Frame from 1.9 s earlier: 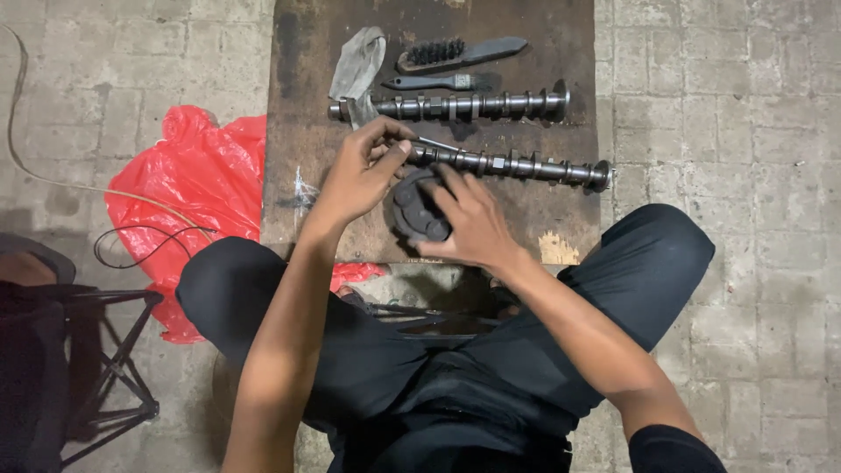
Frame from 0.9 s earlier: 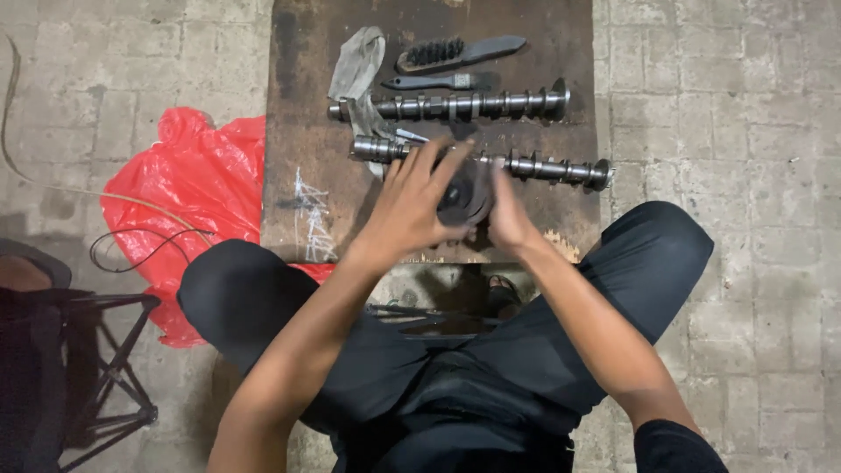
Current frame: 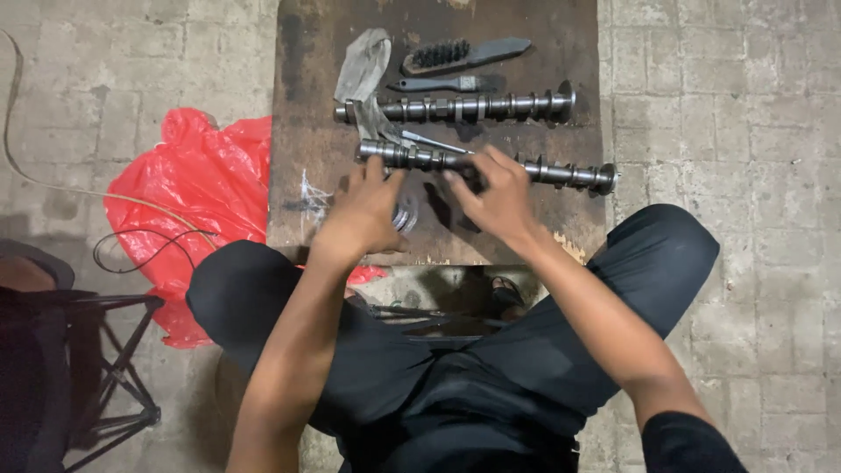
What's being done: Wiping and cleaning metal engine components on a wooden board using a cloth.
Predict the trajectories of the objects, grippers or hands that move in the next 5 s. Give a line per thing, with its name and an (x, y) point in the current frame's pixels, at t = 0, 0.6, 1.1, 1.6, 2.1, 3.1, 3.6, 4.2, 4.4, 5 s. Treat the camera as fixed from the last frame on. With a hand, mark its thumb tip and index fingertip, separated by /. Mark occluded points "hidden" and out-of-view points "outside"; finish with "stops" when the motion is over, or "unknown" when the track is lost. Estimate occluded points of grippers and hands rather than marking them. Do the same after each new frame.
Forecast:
round metal cam gear: (386, 210) (375, 168) (368, 157) (407, 165) (403, 163) (387, 148) (386, 206) (411, 212) stops
grey cloth rag: (363, 74) (359, 72) (392, 30) (417, 49) (443, 29) (528, 92) (485, 180) (508, 142) (504, 143) (520, 142)
small thin silver-handled brush: (428, 142) (384, 96) (351, 61) hidden hidden (379, 85) stops
left hand: (399, 252)/(395, 177) (385, 211)/(368, 115) (380, 198)/(367, 121) (410, 211)/(427, 124) (410, 207)/(408, 130) (409, 186)/(391, 109) (402, 249)/(402, 172) (414, 253)/(421, 191) (416, 250)/(423, 193) (419, 248)/(429, 187)
right hand: (448, 169)/(458, 167) (373, 56)/(374, 49) outside outside/(429, 2) outside (555, 56)/(548, 63) (502, 144)/(494, 144) (528, 126)/(527, 130) (518, 142)/(527, 134) (477, 194)/(477, 185)

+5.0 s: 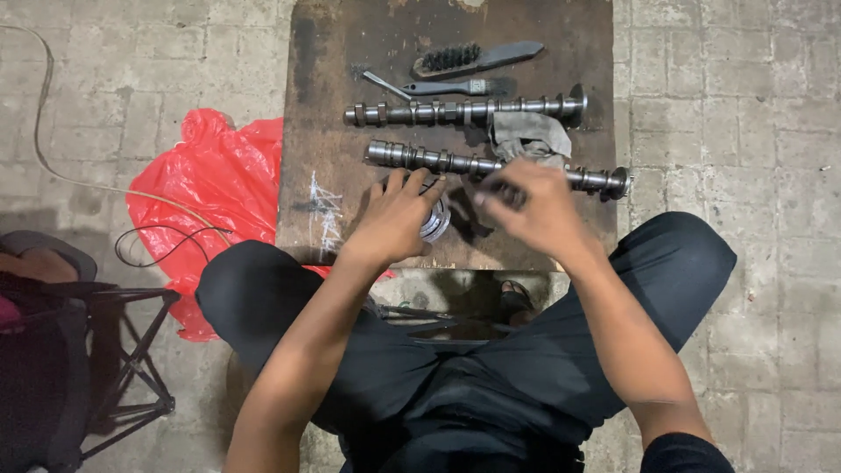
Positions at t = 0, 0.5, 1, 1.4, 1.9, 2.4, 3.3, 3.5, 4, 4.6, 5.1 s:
small dark sandpaper piece: (465, 231) (462, 229) (447, 233) (449, 228) (444, 240) (452, 229) (447, 235) (453, 226) (450, 231) (475, 199) (446, 212)
right hand: (485, 196)/(486, 187) (471, 231)/(467, 216) (448, 249)/(445, 242) (454, 227)/(458, 225) (447, 241)/(449, 239) (455, 226)/(459, 224) (446, 234)/(450, 234) (452, 225)/(462, 218) (450, 236)/(453, 232) (485, 200)/(481, 194) (456, 224)/(453, 220)

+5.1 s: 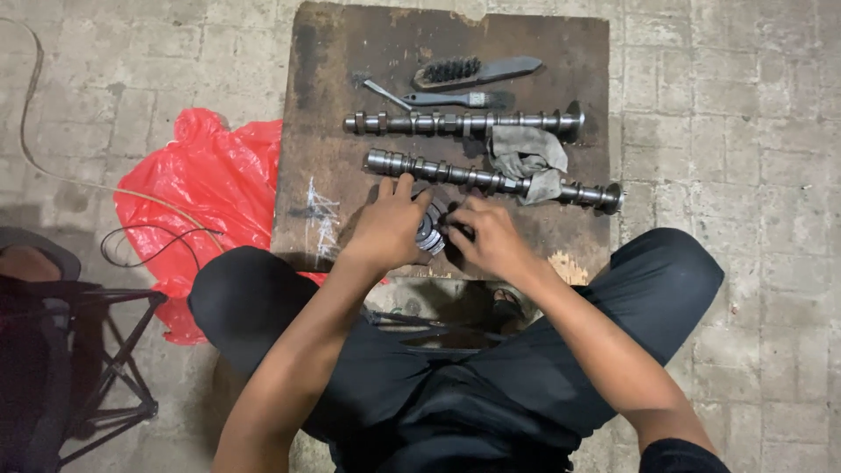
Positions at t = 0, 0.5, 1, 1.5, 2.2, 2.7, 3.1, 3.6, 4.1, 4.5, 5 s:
small dark sandpaper piece: (448, 223) (445, 243) (459, 224) (441, 254) (455, 240) (452, 231) (451, 250) (456, 239) (452, 233) (457, 232) (467, 224)
left hand: (425, 257)/(422, 196) (426, 260)/(422, 198) (426, 258)/(422, 198) (421, 263)/(424, 197) (423, 259)/(427, 195) (423, 258)/(428, 194) (427, 259)/(429, 195) (426, 260)/(429, 196) (427, 260)/(429, 195) (437, 253)/(431, 200) (457, 229)/(450, 233)
right hand: (453, 233)/(451, 229) (444, 250)/(446, 246) (450, 245)/(453, 242) (438, 257)/(443, 256) (452, 242)/(453, 242) (453, 234)/(451, 232) (455, 255)/(457, 257) (455, 247)/(460, 254) (458, 237)/(450, 230) (462, 240)/(460, 225) (473, 235)/(475, 220)

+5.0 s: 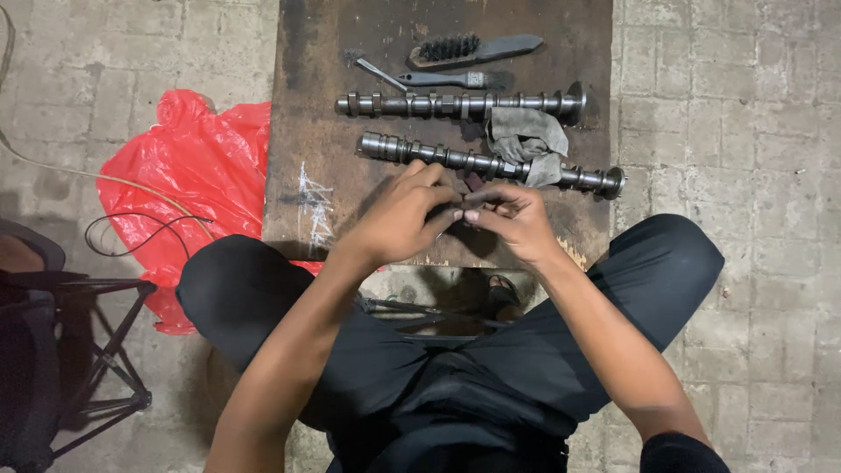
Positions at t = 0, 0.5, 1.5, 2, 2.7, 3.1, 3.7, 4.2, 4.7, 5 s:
small dark sandpaper piece: (463, 208) (453, 205) (448, 228) (452, 222) (450, 224) (453, 222) (453, 211) (448, 226) (453, 229) (448, 236)
left hand: (452, 214)/(445, 217) (433, 216)/(429, 202) (417, 225)/(419, 188) (418, 228)/(422, 190) (420, 227)/(421, 192) (423, 228)/(421, 194) (424, 230)/(421, 197) (425, 227)/(418, 197) (424, 246)/(430, 199) (417, 247)/(433, 198)
right hand: (469, 219)/(471, 203) (461, 212)/(462, 198) (441, 238)/(444, 237) (448, 227)/(451, 229) (447, 228)/(456, 230) (447, 230)/(453, 234) (465, 216)/(460, 209) (456, 230)/(448, 225) (449, 239)/(447, 230) (446, 241)/(442, 238)

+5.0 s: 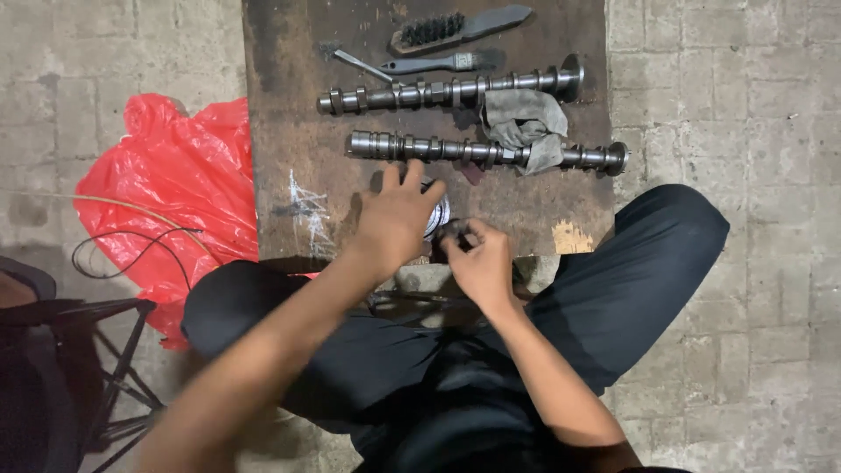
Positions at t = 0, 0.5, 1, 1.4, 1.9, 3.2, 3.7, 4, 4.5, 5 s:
small dark sandpaper piece: (452, 233) (456, 221) (452, 238) (458, 220) (449, 242) (451, 234) (452, 234) (449, 232) (454, 215) (452, 227)
steel camshaft: (486, 152) (486, 152) (486, 152) (486, 152) (486, 152) (486, 152) (486, 152) (486, 152) (486, 152) (490, 135)
left hand: (421, 247)/(433, 192) (412, 236)/(435, 196) (417, 246)/(435, 192) (406, 238)/(437, 190) (409, 241)/(432, 191) (412, 250)/(430, 191) (411, 249)/(431, 188) (412, 248)/(433, 185) (408, 235)/(431, 179) (405, 229)/(432, 177)
right hand: (451, 238)/(447, 235) (459, 222)/(459, 223) (448, 246)/(448, 238) (451, 224)/(454, 219) (442, 252)/(444, 246) (446, 234)/(444, 226) (446, 233)/(455, 225) (445, 241)/(446, 234) (449, 223)/(453, 219) (446, 235)/(452, 230)

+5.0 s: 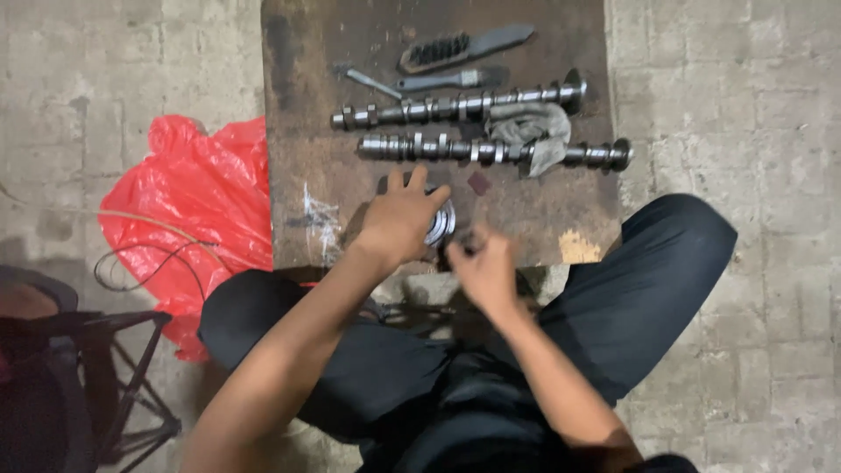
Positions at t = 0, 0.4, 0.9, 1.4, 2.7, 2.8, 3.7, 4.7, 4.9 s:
small dark sandpaper piece: (460, 240) (452, 243) (460, 233) (462, 222) (459, 236) (463, 210) (463, 220) (455, 193) (462, 208)
left hand: (415, 243)/(439, 193) (411, 241)/(439, 194) (419, 251)/(437, 197) (414, 243)/(442, 195) (415, 245)/(439, 195) (412, 242)/(442, 194) (411, 248)/(429, 187) (409, 238)/(437, 172) (406, 238)/(434, 173)
right hand: (454, 248)/(460, 243) (451, 252)/(449, 248) (445, 237)/(458, 227) (464, 224)/(463, 225) (451, 244)/(450, 233) (457, 220)/(469, 207) (447, 227)/(458, 220) (454, 207)/(453, 198) (458, 222)/(461, 221)

